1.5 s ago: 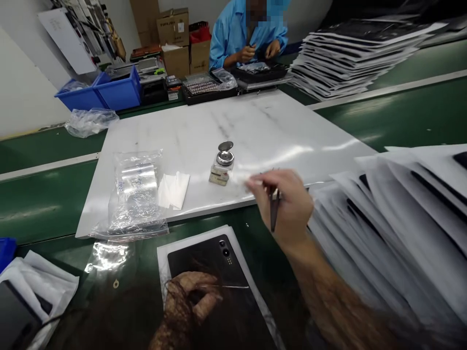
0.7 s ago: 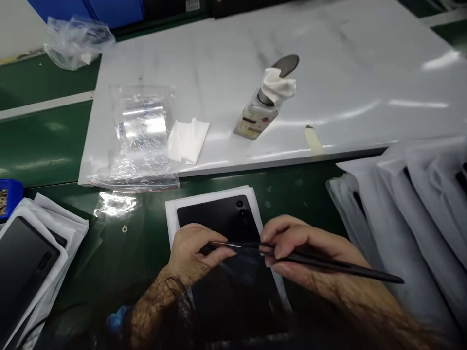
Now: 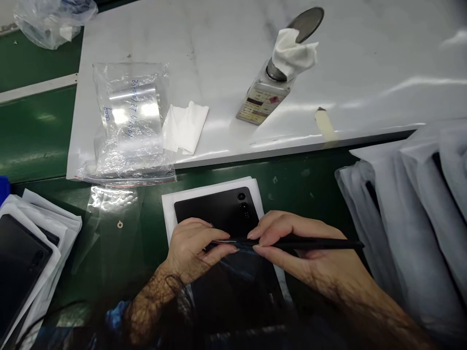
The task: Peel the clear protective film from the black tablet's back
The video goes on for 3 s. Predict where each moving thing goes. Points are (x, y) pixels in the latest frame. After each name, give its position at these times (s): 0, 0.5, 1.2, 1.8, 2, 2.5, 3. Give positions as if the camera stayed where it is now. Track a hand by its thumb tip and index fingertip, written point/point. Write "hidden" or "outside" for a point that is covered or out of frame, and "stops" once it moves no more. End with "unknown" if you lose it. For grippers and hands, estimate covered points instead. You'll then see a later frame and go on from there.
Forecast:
black tweezers: (301, 243) (326, 252) (295, 203) (294, 203) (331, 206) (323, 244) (341, 271)
clear plastic film sheet: (233, 257) (242, 258) (250, 256) (249, 256) stops
right hand: (247, 239)/(257, 248) (258, 238)/(277, 251) (257, 194)/(271, 202) (259, 192)/(272, 200) (280, 201)/(300, 205) (262, 241)/(279, 254) (270, 264)/(290, 282)

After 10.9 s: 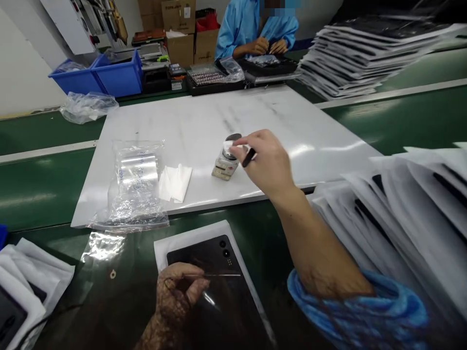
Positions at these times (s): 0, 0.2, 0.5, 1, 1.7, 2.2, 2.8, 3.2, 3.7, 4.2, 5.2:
crumpled white wipe: (228, 147) (240, 149) stops
black tweezers: (249, 157) (309, 213) (292, 276) (284, 274) (287, 280) (303, 286) (281, 284) (280, 266) (277, 264) (276, 264) (261, 251)
clear plastic film sheet: hidden (221, 288) (223, 292) (225, 295) (226, 294) (226, 293) (224, 294) (228, 293) stops
right hand: (232, 141)/(233, 145) (313, 189)/(260, 191) (248, 276)/(263, 285) (243, 274)/(253, 286) (245, 277)/(252, 288) (249, 268)/(247, 279) (247, 276)/(236, 265) (239, 275)/(255, 280) (238, 276)/(257, 283) (238, 279)/(258, 285) (234, 241)/(249, 250)

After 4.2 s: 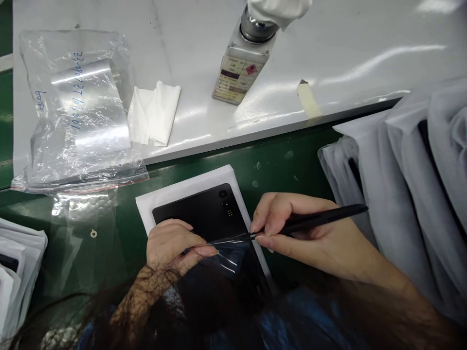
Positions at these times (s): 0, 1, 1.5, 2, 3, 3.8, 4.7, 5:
black tweezers: (308, 221) (276, 199) (278, 201) (276, 217) (271, 259) (318, 258) (294, 249) (297, 207)
clear plastic film sheet: (229, 254) (229, 252) (229, 252) (229, 252) (211, 252) (231, 261) (222, 259) (231, 258)
left hand: (217, 248)/(207, 248) (217, 245)/(211, 247) (217, 243)/(211, 246) (217, 244)/(209, 247) (208, 252)/(197, 216) (215, 248)/(211, 248) stops
right hand: (244, 238)/(274, 245) (239, 189)/(257, 198) (238, 189)/(256, 199) unknown

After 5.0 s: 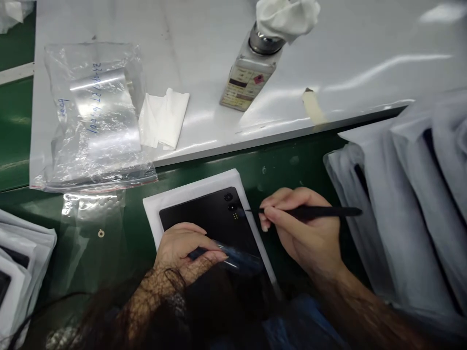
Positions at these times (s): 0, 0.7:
black tweezers: (306, 212) (290, 209)
left hand: (225, 251)/(222, 251) (229, 254)/(229, 259)
right hand: (258, 211)/(279, 216) (249, 204)/(266, 211)

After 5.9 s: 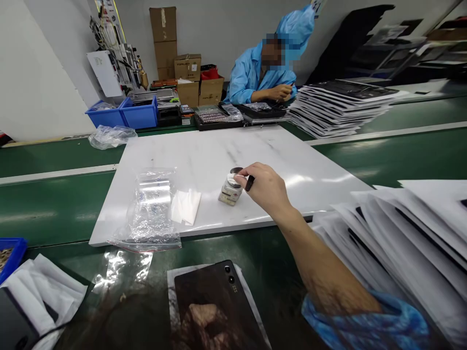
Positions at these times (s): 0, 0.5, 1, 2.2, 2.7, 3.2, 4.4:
crumpled white wipe: (233, 178) (226, 263) (224, 261) (237, 253) (249, 192) (238, 182) (238, 182)
black tweezers: (250, 183) (256, 291) (250, 281) (270, 277) (283, 212) (286, 218) (276, 316)
clear plastic film sheet: hidden hidden outside outside (234, 345) (230, 337) (226, 344)
right hand: (236, 177)/(236, 181) (234, 255)/(229, 261) (228, 263)/(228, 270) (244, 250)/(243, 254) (259, 190)/(258, 193) (284, 204)/(258, 196) (241, 310)/(249, 319)

